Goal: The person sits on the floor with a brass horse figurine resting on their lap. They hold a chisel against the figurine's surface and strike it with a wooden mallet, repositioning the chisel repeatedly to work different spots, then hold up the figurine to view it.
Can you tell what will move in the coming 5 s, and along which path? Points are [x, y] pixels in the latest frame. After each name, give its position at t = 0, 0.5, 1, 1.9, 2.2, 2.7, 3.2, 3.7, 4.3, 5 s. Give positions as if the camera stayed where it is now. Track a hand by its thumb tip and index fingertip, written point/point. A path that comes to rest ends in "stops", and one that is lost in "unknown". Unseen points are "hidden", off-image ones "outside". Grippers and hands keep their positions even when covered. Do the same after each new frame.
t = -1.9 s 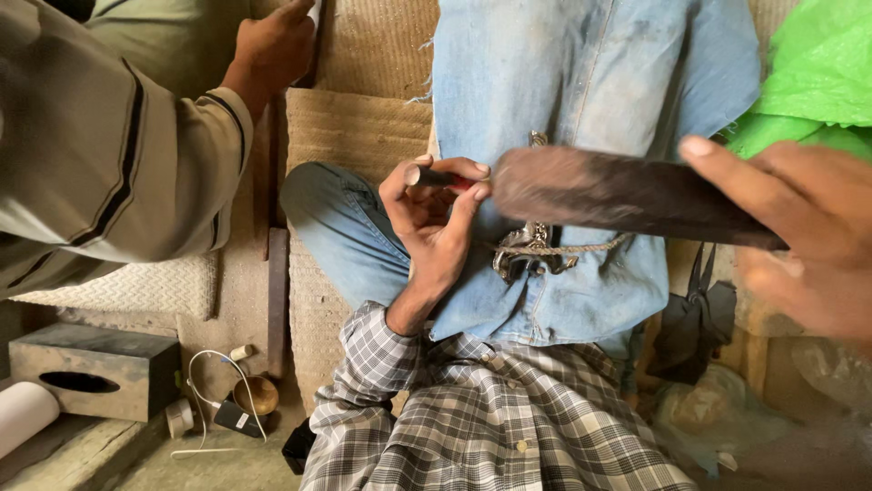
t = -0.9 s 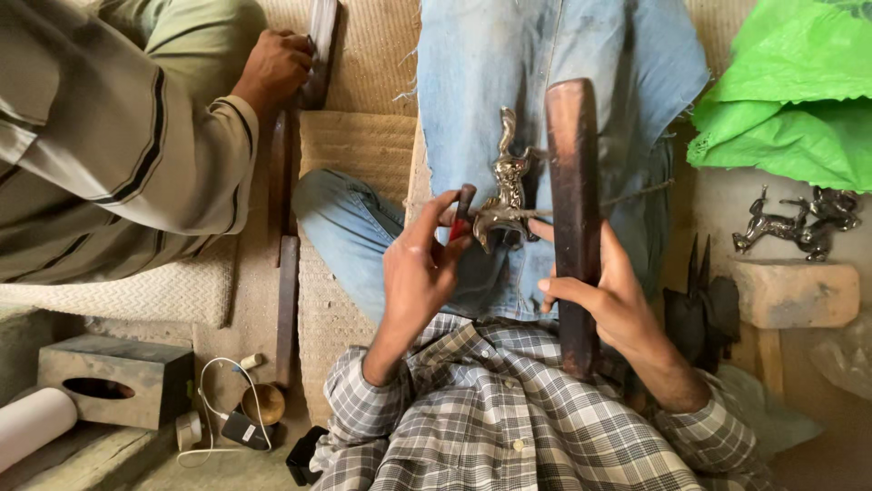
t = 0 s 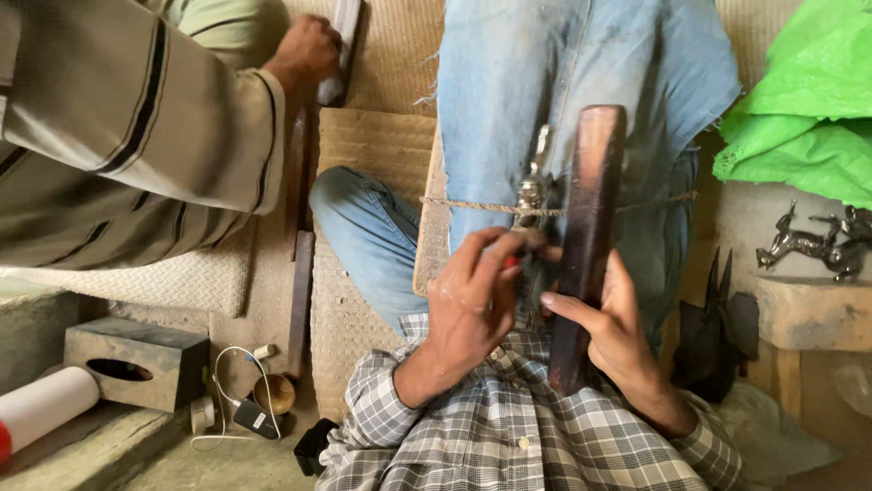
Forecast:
dark wooden mallet: [586, 245] [590, 245] [598, 246] [694, 69] [708, 56] [729, 49] [674, 101] [664, 98] [634, 102] [638, 56]
metal chisel with red band: [518, 254] [476, 230] [464, 239] [512, 137] [512, 142] [516, 147] [516, 156] [512, 164] [508, 182] [494, 187]
brass horse figurine: [531, 205] [523, 201] [526, 207] [546, 236] stops
left hand: [505, 269]/[517, 232] [487, 252]/[466, 209] [475, 251]/[457, 208] [528, 167]/[507, 108] [526, 165]/[505, 110] [527, 171]/[511, 117] [531, 174]/[505, 124] [526, 183]/[501, 141] [520, 197]/[494, 168] [513, 198]/[482, 172]
right hand: [550, 299]/[569, 240] [552, 296]/[570, 230] [563, 300]/[576, 233] [690, 168]/[719, 56] [742, 139]/[756, 53] [796, 125]/[776, 76] [767, 101]/[688, 71] [767, 101]/[681, 69] [719, 105]/[651, 76] [730, 136]/[642, 111]

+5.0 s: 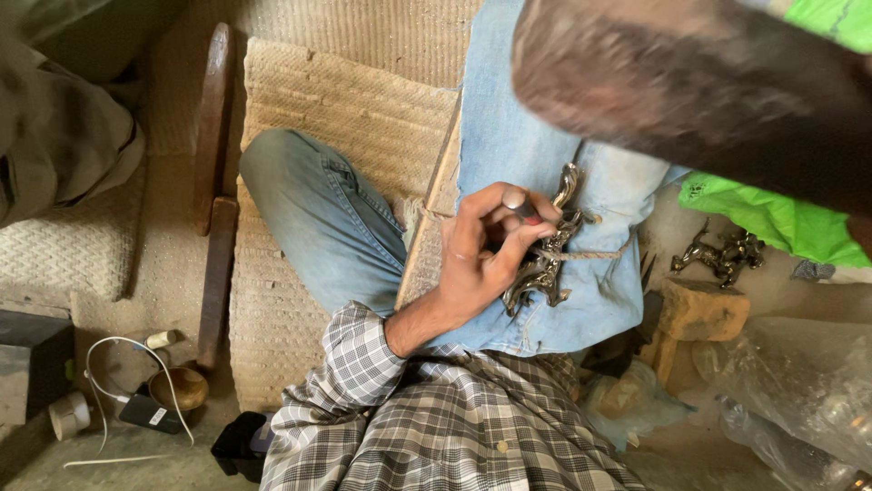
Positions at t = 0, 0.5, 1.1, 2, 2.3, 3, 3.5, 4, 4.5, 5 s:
dark wooden mallet: [715, 98] [673, 166] [677, 178] [683, 162] [685, 170] [675, 196] [667, 207] [649, 205] [611, 244] [645, 260]
metal chisel with red band: [525, 211] [529, 214] [529, 217] [526, 219] [528, 232] [531, 236] [512, 233] [492, 231] [463, 201] [331, 196]
left hand: [542, 225]/[516, 193] [544, 229]/[521, 194] [543, 229]/[523, 195] [544, 232]/[524, 203] [541, 237]/[528, 220] [541, 243]/[526, 223] [540, 240]/[520, 222] [525, 226]/[498, 191] [445, 225]/[457, 192] [353, 208]/[337, 184]
right hand: [777, 209]/[711, 168] [801, 200]/[715, 162] [781, 209]/[709, 184] [790, 223]/[722, 175] [784, 228]/[718, 190] [752, 251]/[696, 214] [746, 254]/[688, 212] [734, 251]/[689, 186] [580, 288]/[592, 226] [597, 306]/[618, 259]

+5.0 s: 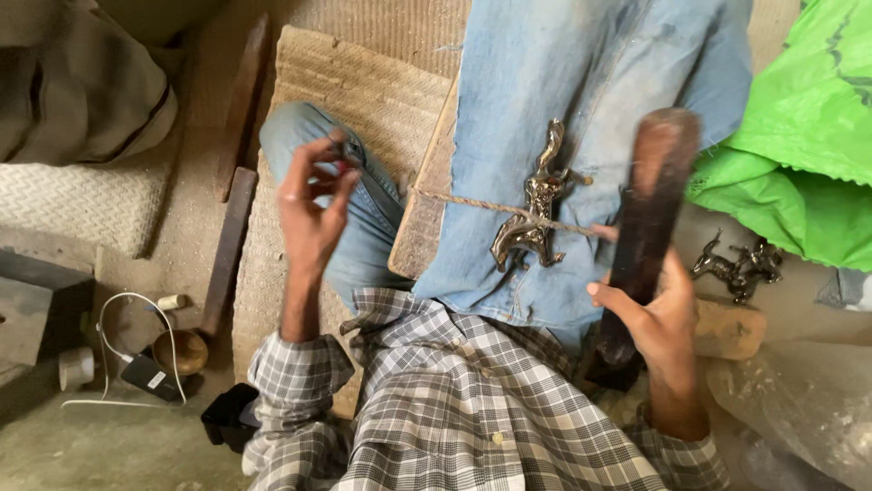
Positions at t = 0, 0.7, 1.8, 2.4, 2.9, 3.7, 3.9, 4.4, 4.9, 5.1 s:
dark wooden mallet: [643, 239] [773, 269] [719, 180] [744, 149] [697, 184] [726, 138] [719, 142] [755, 128] [707, 147] [756, 73]
metal chisel with red band: [341, 154] [542, 162] [548, 187] [551, 165] [544, 185] [554, 182] [556, 183] [558, 186] [542, 142] [541, 152]
left hand: [360, 170]/[347, 143] [551, 190]/[550, 136] [552, 205]/[562, 160] [555, 192]/[560, 142] [548, 197]/[552, 155] [550, 201]/[551, 163] [552, 202]/[551, 165] [552, 203]/[554, 163] [547, 174]/[541, 116] [550, 174]/[544, 122]
right hand: [593, 285]/[616, 238] [692, 323]/[758, 273] [794, 225]/[808, 220] [769, 200]/[783, 179] [732, 182]/[744, 149] [723, 172]/[727, 126] [728, 172]/[729, 123] [763, 187]/[763, 133] [782, 184]/[775, 121] [775, 179]/[762, 113]

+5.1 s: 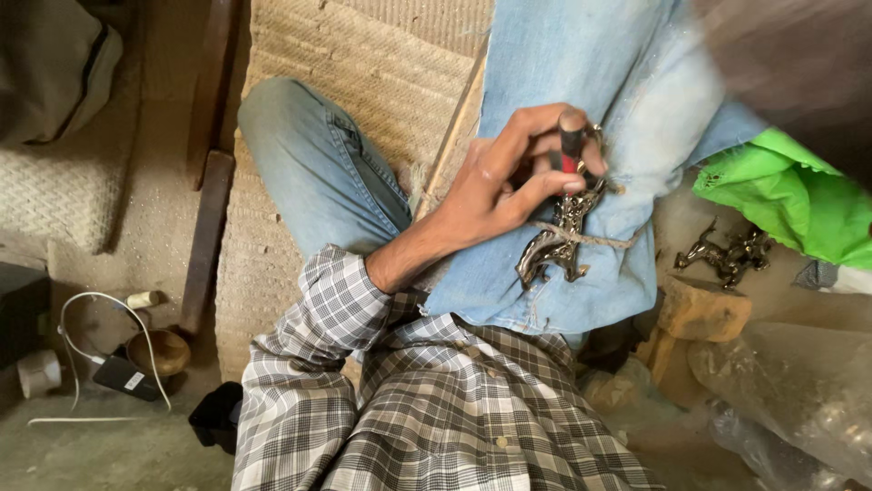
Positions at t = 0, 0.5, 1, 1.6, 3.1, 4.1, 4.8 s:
dark wooden mallet: [811, 68] [698, 163] [723, 307] [712, 231] [658, 171] [679, 137] [651, 172]
metal chisel with red band: [571, 153] [517, 153] [435, 198] [583, 151] [608, 163] [590, 155] [591, 164]
left hand: [579, 178]/[577, 120] [528, 176]/[512, 128] [456, 211]/[426, 174] [581, 182]/[599, 114] [582, 182]/[633, 121] [578, 184]/[605, 111] [570, 188]/[613, 121]
right hand: [812, 187]/[811, 115] [786, 204]/[795, 129] [654, 271]/[725, 275] [635, 266]/[665, 256] [680, 223]/[703, 157] [686, 228]/[690, 160] [689, 224]/[694, 148]

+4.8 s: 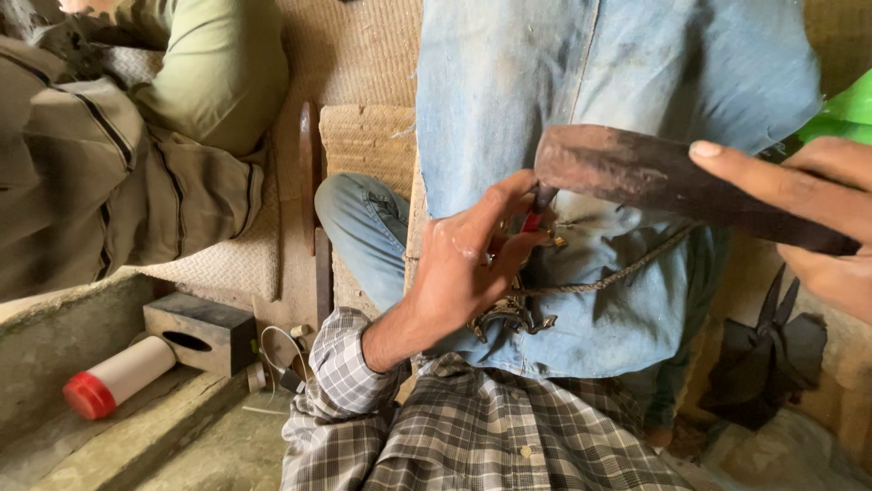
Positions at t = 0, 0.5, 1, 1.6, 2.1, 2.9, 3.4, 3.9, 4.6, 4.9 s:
dark wooden mallet: [688, 184] [717, 167] [704, 174] [703, 176] [748, 125] [770, 170] [810, 134] [848, 101] [810, 161] [834, 263]
metal chisel with red band: [535, 213] [531, 207] [530, 209] [527, 211] [524, 208] [515, 219] [521, 220] [521, 213] [440, 209] [432, 255]
left hand: [529, 236]/[536, 170] [529, 235]/[536, 169] [527, 235]/[534, 170] [528, 242]/[526, 171] [521, 240]/[524, 168] [522, 245]/[522, 180] [527, 246]/[530, 183] [524, 246]/[529, 181] [464, 226]/[445, 188] [432, 262]/[432, 238]
right hand: [774, 239]/[730, 149] [789, 247]/[755, 138] [795, 255]/[764, 141] [813, 244]/[769, 120] [818, 256]/[764, 128] [851, 256]/[757, 152] [870, 255]/[774, 152] outside/[784, 150] outside [744, 298]/[814, 273]

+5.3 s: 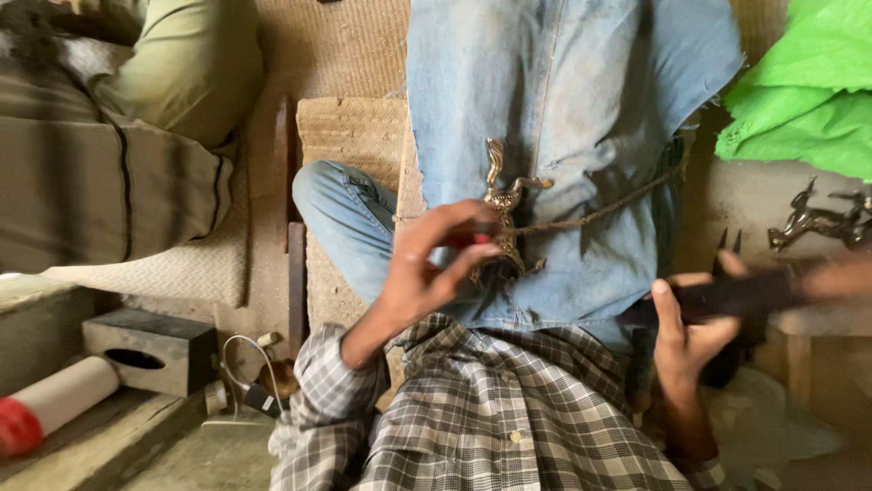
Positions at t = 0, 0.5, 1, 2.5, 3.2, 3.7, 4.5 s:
dark wooden mallet: [763, 293] [720, 261] [749, 258] [661, 246] [697, 223] [659, 251] [642, 247]
metal chisel with red band: [473, 239] [543, 233] [547, 239] [536, 240] [535, 245] [523, 254] [516, 249]
left hand: [494, 249]/[494, 209] [536, 251]/[560, 205] [518, 251]/[563, 215] [527, 255]/[552, 214] [522, 260]/[547, 224] [514, 263]/[534, 233] [503, 259]/[522, 232]
right hand: [662, 280]/[732, 259] [654, 301]/[691, 299] [693, 296]/[768, 259] [711, 295]/[717, 220] [731, 291]/[720, 216] [742, 299]/[714, 229] [728, 294]/[701, 213]

